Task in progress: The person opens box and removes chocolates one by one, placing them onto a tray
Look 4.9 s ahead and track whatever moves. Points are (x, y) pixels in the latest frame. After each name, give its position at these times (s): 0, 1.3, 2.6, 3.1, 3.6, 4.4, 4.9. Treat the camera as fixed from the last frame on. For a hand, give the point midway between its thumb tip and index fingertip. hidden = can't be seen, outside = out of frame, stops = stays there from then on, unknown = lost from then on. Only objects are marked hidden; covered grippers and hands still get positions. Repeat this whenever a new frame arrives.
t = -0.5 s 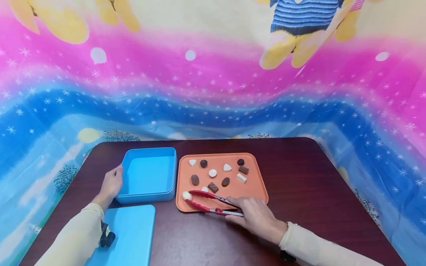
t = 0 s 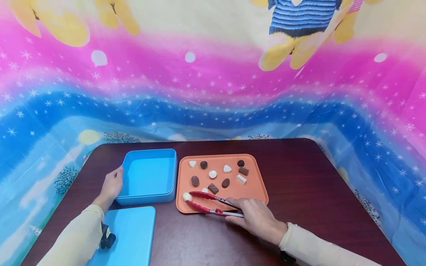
red-tipped metal tongs: (217, 205) (236, 194) (274, 178) (280, 177) (285, 174) stops
right hand: (228, 210) (248, 201) (280, 187) (286, 182) (290, 179) (290, 178) (288, 186)

